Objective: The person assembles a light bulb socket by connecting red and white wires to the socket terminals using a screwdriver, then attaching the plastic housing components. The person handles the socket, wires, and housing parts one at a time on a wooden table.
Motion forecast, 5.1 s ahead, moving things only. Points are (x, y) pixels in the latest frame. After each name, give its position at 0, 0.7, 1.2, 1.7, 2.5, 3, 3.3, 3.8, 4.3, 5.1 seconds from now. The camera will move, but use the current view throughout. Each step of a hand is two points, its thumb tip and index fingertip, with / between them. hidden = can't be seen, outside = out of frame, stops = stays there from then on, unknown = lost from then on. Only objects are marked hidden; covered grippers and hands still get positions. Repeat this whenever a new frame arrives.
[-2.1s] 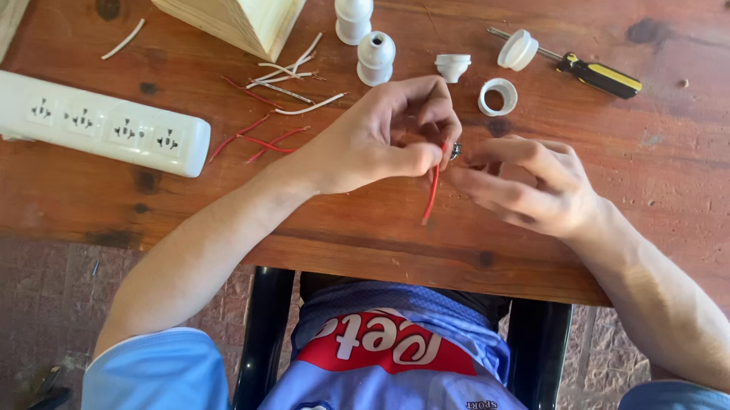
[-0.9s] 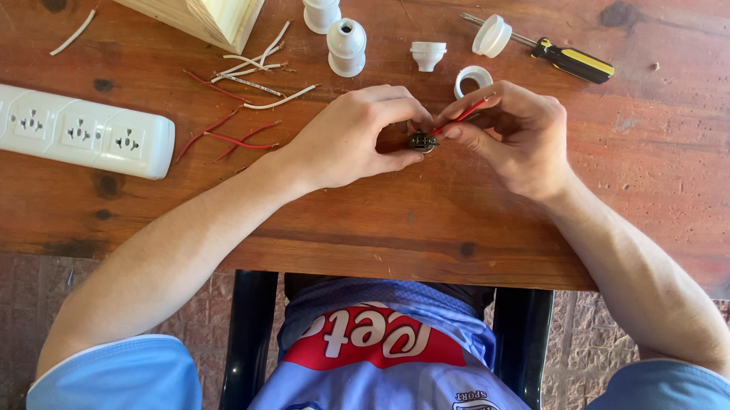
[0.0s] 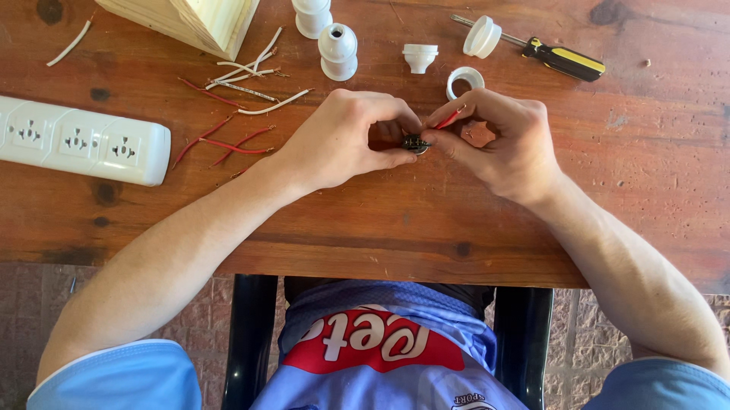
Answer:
black and metal socket core: (415, 143) (419, 144) (413, 134) (408, 133) stops
short red wire: (446, 121) (439, 123) (432, 111) (431, 108) (426, 104) (423, 104) (423, 104) (427, 107) stops
black and yellow screwdriver: (538, 50) (538, 50) (539, 47) (588, 77) (513, 121) (509, 130) (512, 123) (511, 139) (510, 143) (509, 149)
wide white plastic socket ring: (482, 38) (482, 38) (482, 38) (486, 29) (509, 10) stops
left hand: (416, 161)/(422, 136) (414, 160)/(417, 133) (415, 159)/(421, 123) (412, 151)/(412, 127) (412, 149)/(406, 126) (413, 149)/(411, 124) stops
right hand: (425, 133)/(437, 127) (433, 143)/(433, 111) (542, 77)/(547, 34) (616, 74)/(590, 71) (512, 131)/(516, 110) (512, 146)/(502, 118) (509, 139)/(508, 107) (502, 173)/(496, 132) (511, 150)/(521, 135) (532, 129)/(516, 144)

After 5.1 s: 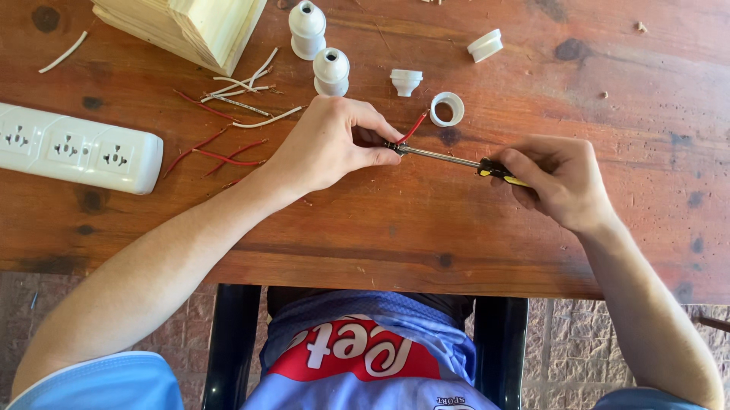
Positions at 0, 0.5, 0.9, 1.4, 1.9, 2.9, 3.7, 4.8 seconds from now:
right hand: (506, 150)/(492, 163) (529, 135)/(518, 178) (515, 178)/(529, 151) (513, 186)/(531, 157) (520, 187)/(528, 160) (510, 184)/(523, 160) (529, 163)/(533, 200) (507, 179)/(506, 154)

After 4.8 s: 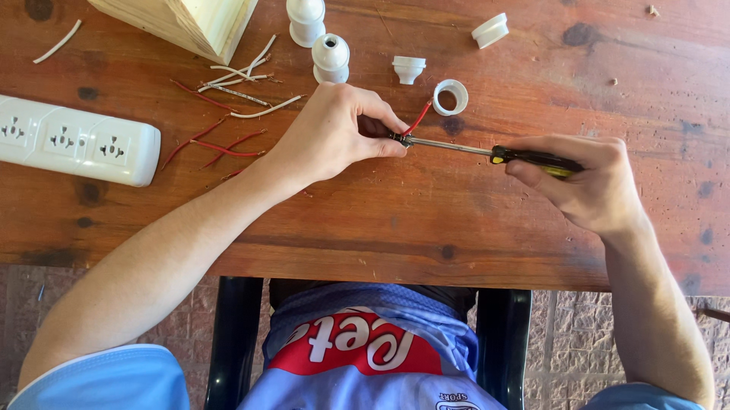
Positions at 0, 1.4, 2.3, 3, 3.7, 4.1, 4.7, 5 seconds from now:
black and metal socket core: (401, 139) (401, 140) (402, 138) (403, 138) (405, 139) (404, 137) (400, 155) (400, 155)
short red wire: (420, 117) (419, 119) (421, 116) (421, 116) (424, 119) (424, 119) (411, 137) (411, 137)
black and yellow screwdriver: (500, 155) (491, 166) (492, 171) (490, 174) (526, 166) (548, 144) (540, 131) (540, 131)
left hand: (408, 156)/(408, 133) (410, 157)/(407, 136) (411, 156)/(406, 136) (412, 157)/(405, 138) (413, 160)/(403, 138) (412, 158)/(405, 136) (376, 195)/(383, 140) (251, 161)/(274, 145)
right hand: (513, 170)/(512, 144) (499, 158)/(510, 185) (490, 172)/(505, 160) (488, 179)/(497, 169) (525, 171)/(528, 162) (540, 149)/(552, 141) (530, 136)/(548, 96) (471, 140)/(470, 124)

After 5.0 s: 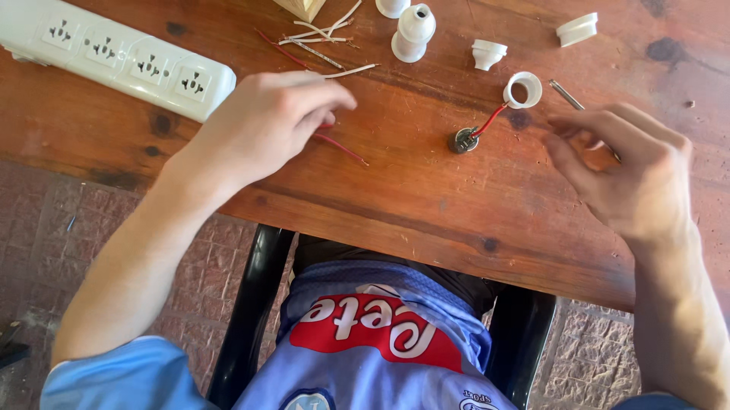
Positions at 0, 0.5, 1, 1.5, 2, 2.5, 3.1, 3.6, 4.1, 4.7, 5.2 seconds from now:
black and metal socket core: (464, 140) (464, 140) (464, 140) (464, 140) (464, 140) (464, 140) (464, 140) (464, 140) (464, 140) (462, 124) (469, 115)
short red wire: (489, 120) (489, 120) (489, 120) (489, 120) (489, 120) (489, 120) (489, 120) (489, 120) (489, 120) (511, 80) (492, 71)
short white wire: (343, 73) (343, 73) (380, 92) (447, 126) (483, 146) (491, 135) (514, 146) (530, 144) (552, 141) (594, 97) (519, 126)
left hand: (324, 119)/(350, 106) (335, 45)/(344, 22) (363, 66)/(371, 43) (431, 104)/(430, 87) (459, 130)/(460, 111) (457, 120)/(463, 104) (471, 136)/(470, 119) (471, 140)/(474, 135) (482, 161)/(501, 113) (457, 133)/(476, 118) (471, 136)/(495, 95)
right hand: (547, 133)/(551, 117) (522, 122)/(507, 106) (513, 129)/(506, 119) (532, 132)/(532, 122) (501, 171)/(508, 157) (522, 147)/(527, 145) (565, 148)/(557, 148) (588, 132)/(575, 135) (551, 143)/(534, 142) (597, 80)/(569, 96) (507, 122)/(496, 127)

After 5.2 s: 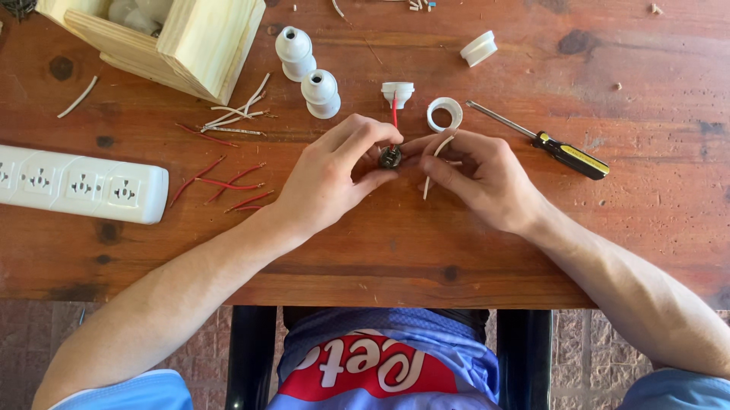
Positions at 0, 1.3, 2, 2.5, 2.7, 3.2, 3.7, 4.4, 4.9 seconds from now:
black and metal socket core: (389, 157) (388, 178) (391, 186) (391, 188) (392, 188) (392, 187) (392, 187) (391, 181) (391, 181)
short red wire: (395, 114) (393, 177) (400, 189) (400, 191) (399, 191) (398, 190) (397, 188) (392, 179) (392, 179)
short white wire: (432, 161) (447, 159) (448, 176) (441, 176) (435, 176) (435, 181) (428, 184) (448, 162) (464, 188)
left hand: (398, 175)/(401, 137) (404, 190)/(401, 172) (413, 209)/(403, 183) (411, 206)/(406, 183) (412, 206)/(407, 183) (414, 208)/(407, 183) (413, 207)/(408, 180) (407, 205)/(409, 171) (413, 217)/(408, 205)
right hand: (420, 159)/(416, 164) (425, 170)/(426, 161) (425, 181)/(436, 171) (418, 186)/(426, 176) (408, 188)/(413, 178) (410, 187)/(415, 182) (408, 183)/(411, 183) (423, 179)/(431, 164) (434, 208)/(450, 195)

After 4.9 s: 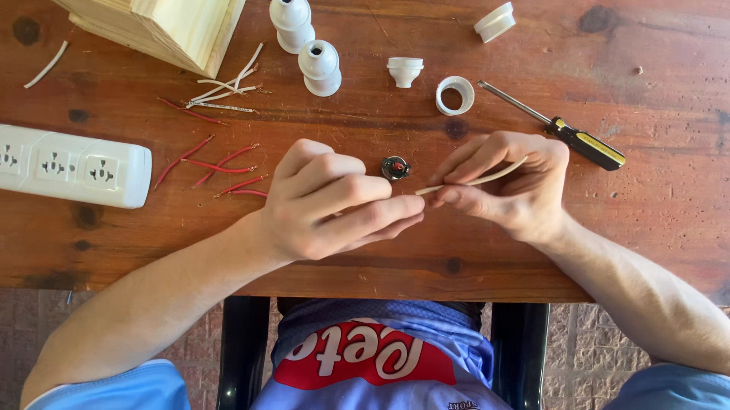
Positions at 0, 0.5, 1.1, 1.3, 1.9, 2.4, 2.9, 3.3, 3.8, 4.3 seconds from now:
short white wire: (477, 180) (475, 215) (429, 207) (426, 205) (435, 214) (421, 206) (423, 209) (425, 207) (457, 189) (483, 218)
left hand: (421, 211)/(417, 197) (413, 196)/(409, 193) (425, 196)/(408, 197) (426, 197)/(410, 196) (417, 212)/(420, 207) (421, 202)/(407, 199) (422, 204)/(415, 201) (423, 203)/(416, 200) (400, 185)/(394, 190) (419, 207)/(414, 204)
right hand: (442, 200)/(460, 187) (630, 226)/(436, 206) (430, 218)/(439, 207) (440, 223)/(434, 203) (431, 221)/(430, 198) (441, 210)/(428, 193) (450, 216)/(434, 199) (449, 215)/(436, 197) (557, 149)/(492, 143) (436, 221)/(437, 206)

